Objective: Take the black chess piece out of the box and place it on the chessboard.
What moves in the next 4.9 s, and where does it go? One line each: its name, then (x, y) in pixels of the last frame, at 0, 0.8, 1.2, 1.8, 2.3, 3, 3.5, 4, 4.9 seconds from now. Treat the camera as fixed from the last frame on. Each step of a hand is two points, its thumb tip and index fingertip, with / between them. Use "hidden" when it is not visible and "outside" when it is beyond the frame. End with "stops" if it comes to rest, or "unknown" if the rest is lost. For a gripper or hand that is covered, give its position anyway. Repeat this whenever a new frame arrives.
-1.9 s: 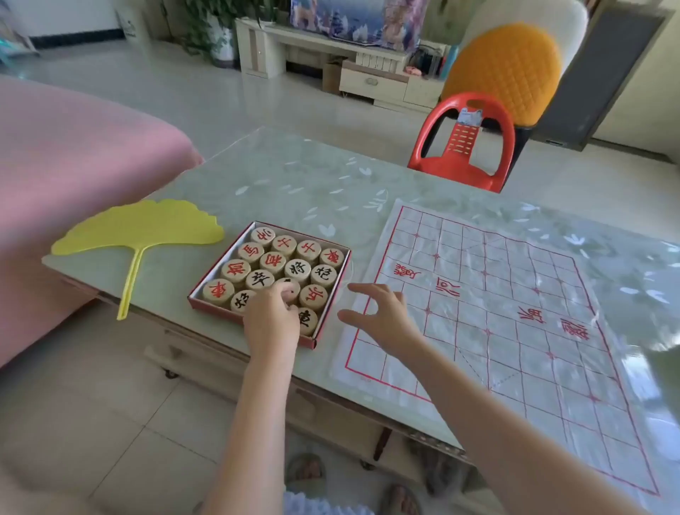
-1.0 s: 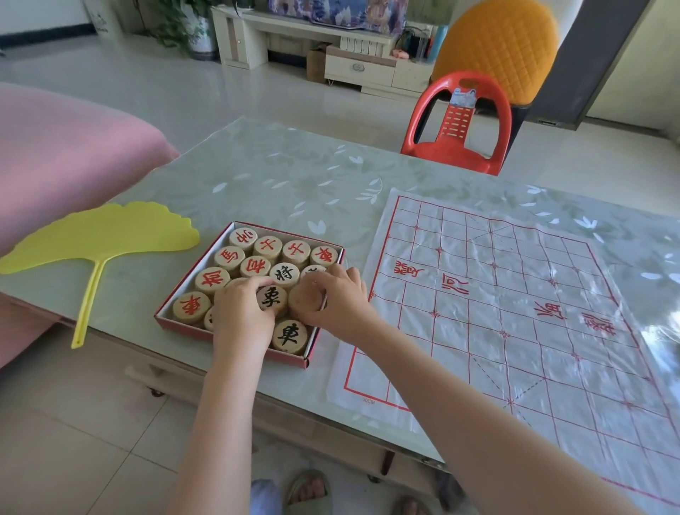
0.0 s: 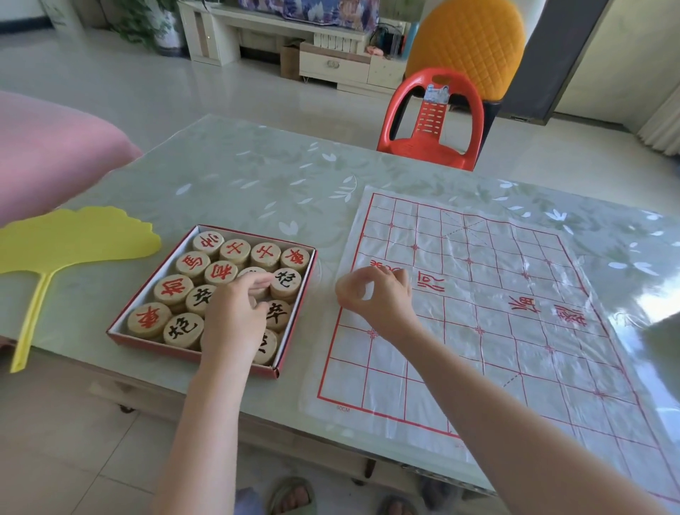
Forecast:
round wooden chess piece with black 卒: (276, 313) (276, 313) (271, 314) (355, 253) (365, 225) (362, 231) stops
round wooden chess piece with black 炮: (285, 280) (285, 280) (285, 280) (285, 280) (286, 281) (270, 264) (237, 256) (273, 244) (391, 219)
round wooden chess piece with black 卒: hidden hidden hidden hidden hidden (289, 285) (283, 287) (336, 248) (414, 246)
left hand: (261, 303)/(271, 274) (222, 312)/(251, 290) (221, 312)/(247, 285) (248, 303)/(262, 276) (279, 293)/(285, 263) (284, 280)/(263, 243) (259, 273)/(238, 234) (294, 258)/(275, 222) (399, 229)/(392, 211)
right hand: (338, 289)/(353, 268) (262, 309)/(280, 291) (279, 313)/(271, 293) (351, 254)/(365, 241) (372, 221)/(373, 217) (357, 227)/(344, 220) (277, 294)/(284, 272) (322, 250)/(334, 236) (409, 247)/(422, 226)

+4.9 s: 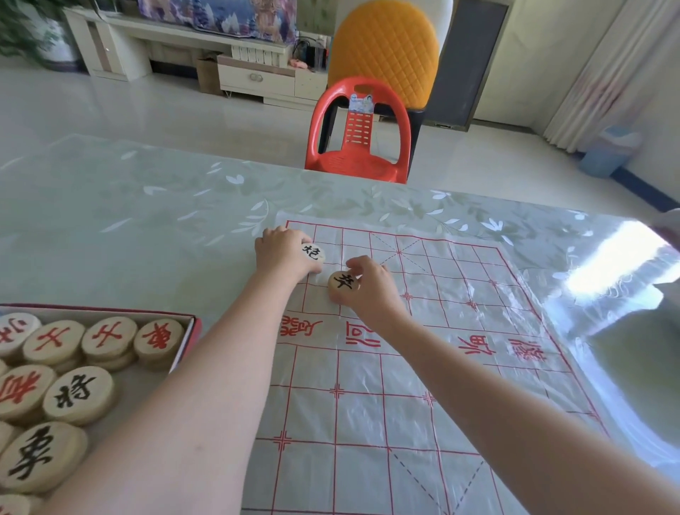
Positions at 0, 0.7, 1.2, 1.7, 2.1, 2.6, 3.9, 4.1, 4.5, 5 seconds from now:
round wooden chess piece with black 将: (79, 393) (79, 393) (79, 393) (64, 380) outside outside (297, 218) (337, 216) (404, 232) (395, 232)
round wooden chess piece with black 馬: hidden hidden hidden hidden (73, 399) (94, 387) (317, 217) stops
left hand: (321, 265)/(312, 241) (259, 254)/(263, 233) (68, 368)/(89, 334) (92, 386)/(74, 346) (3, 377)/outside (31, 358)/(14, 305) (314, 230)/(297, 200) (357, 227)/(331, 190) (372, 252)/(359, 223) (370, 253)/(363, 227)
right hand: (333, 288)/(348, 259) (316, 289)/(321, 260) (161, 364)/(165, 318) (142, 380)/(127, 347) (93, 401)/(84, 360) (83, 403)/(95, 349) (323, 211)/(330, 201) (347, 210)/(342, 226) (406, 225)/(414, 225) (405, 226)/(409, 226)

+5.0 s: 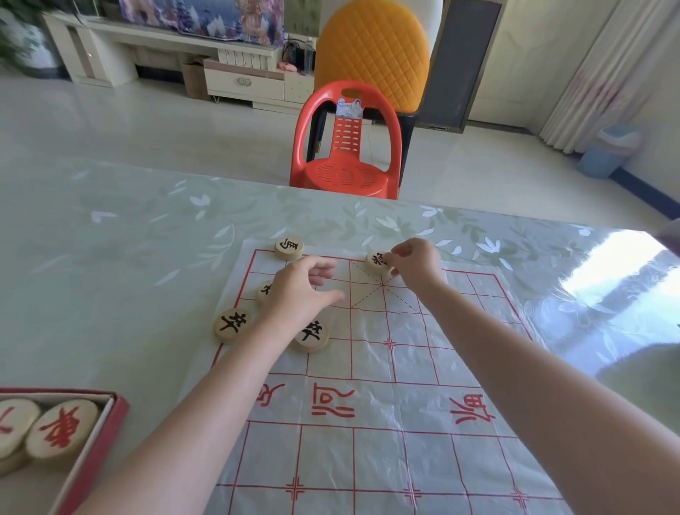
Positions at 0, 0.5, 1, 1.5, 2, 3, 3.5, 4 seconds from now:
round wooden chess piece with black 象: outside outside outside outside outside (206, 309) (217, 308) (269, 295)
round wooden chess piece with black 車: outside outside outside outside outside (258, 237) (255, 244) (253, 248)
left hand: (346, 293)/(338, 261) (241, 331)/(240, 297) outside outside outside (239, 324)/(209, 288) (249, 322)/(219, 289) (301, 313)/(281, 275)
right hand: (389, 254)/(395, 253) (316, 298)/(303, 292) (127, 452)/(127, 427) outside outside (266, 232)/(264, 229) (259, 230)/(265, 232) (274, 269)/(274, 290)

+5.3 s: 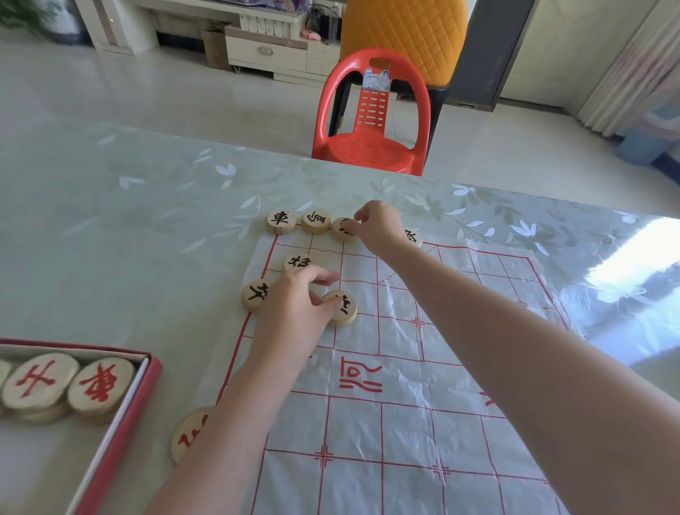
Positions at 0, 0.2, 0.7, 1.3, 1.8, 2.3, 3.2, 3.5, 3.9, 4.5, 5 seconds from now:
round wooden chess piece with red 兵: outside outside outside outside outside (11, 431) (293, 417) (270, 462) (323, 452) (331, 450) (331, 450)
round wooden chess piece with black 卒: hidden hidden outside outside outside (204, 456) (429, 309) (423, 312) stops
left hand: (340, 294)/(340, 272) (319, 298)/(318, 275) (7, 467)/(18, 417) outside outside (83, 454)/(57, 362) (329, 452)/(305, 386) (306, 503)/(283, 430) (352, 487)/(325, 416) outside/(205, 466) outside
right hand: (347, 221)/(357, 219) (357, 210)/(354, 212) (208, 374)/(195, 369) (101, 499)/(81, 488) outside (189, 481)/(192, 421) (434, 314)/(440, 299) (428, 309)/(437, 299) (436, 367)/(425, 349) (403, 451)/(387, 434) outside

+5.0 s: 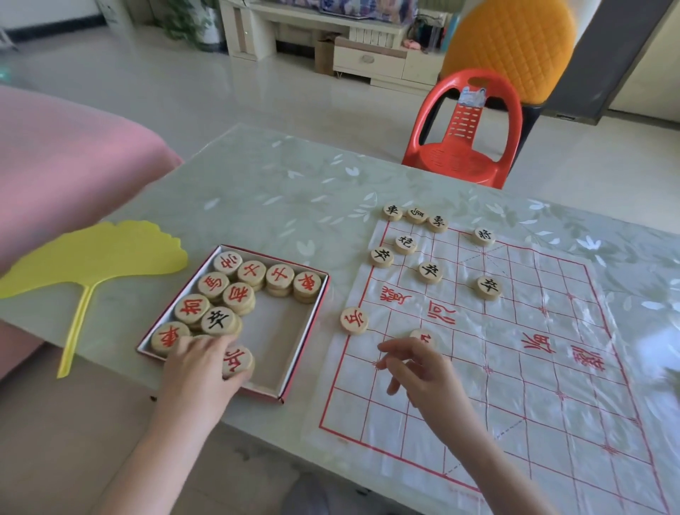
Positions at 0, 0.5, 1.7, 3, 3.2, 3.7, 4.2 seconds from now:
round wooden chess piece with red 兵: (236, 362) (190, 339) (468, 349) (488, 361) stops
round wooden chess piece with black 車: hidden (233, 365) (531, 339) (590, 260) stops
left hand: (247, 375)/(233, 341) (217, 348)/(203, 317) (488, 358)/(475, 320) (529, 359)/(524, 327) (535, 362)/(530, 325) (504, 354)/(498, 321) (324, 349)/(324, 320)
right hand: (389, 357)/(378, 349) (263, 352)/(251, 336) (509, 351)/(530, 328) (577, 256)/(596, 270) (574, 257)/(590, 265) (494, 292)/(501, 277) (394, 315)/(396, 294)

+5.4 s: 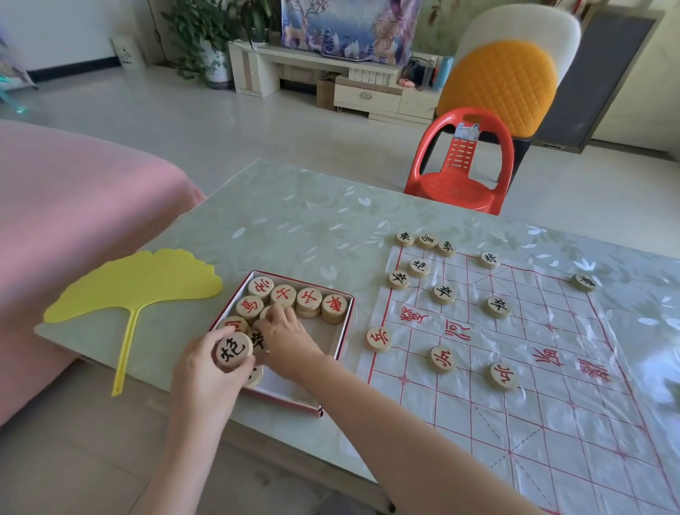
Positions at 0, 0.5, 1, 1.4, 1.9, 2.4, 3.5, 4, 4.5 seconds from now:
round wooden chess piece with black 炮: (232, 349) (378, 305) (527, 297) (545, 292) (574, 306) stops
round wooden chess piece with black 卒: (258, 338) (451, 311) (569, 324) (553, 323) stops
round wooden chess piece with black 士: (254, 374) (254, 374) hidden hidden hidden hidden (256, 370) (251, 365) (252, 350)
left hand: (250, 360)/(237, 329) (396, 317)/(386, 291) (542, 311)/(535, 291) (557, 305)/(549, 280) (583, 318)/(576, 296) (556, 308)/(551, 296) (260, 378)/(252, 363) (266, 367)/(250, 339) (265, 363)/(251, 335)
right hand: (253, 354)/(262, 323) (438, 322)/(450, 299) (557, 326)/(569, 312) (546, 328)/(564, 308) (614, 348)/(612, 329) (581, 346)/(579, 328) (336, 361)/(331, 341) (284, 351)/(263, 320) (266, 361)/(269, 328)

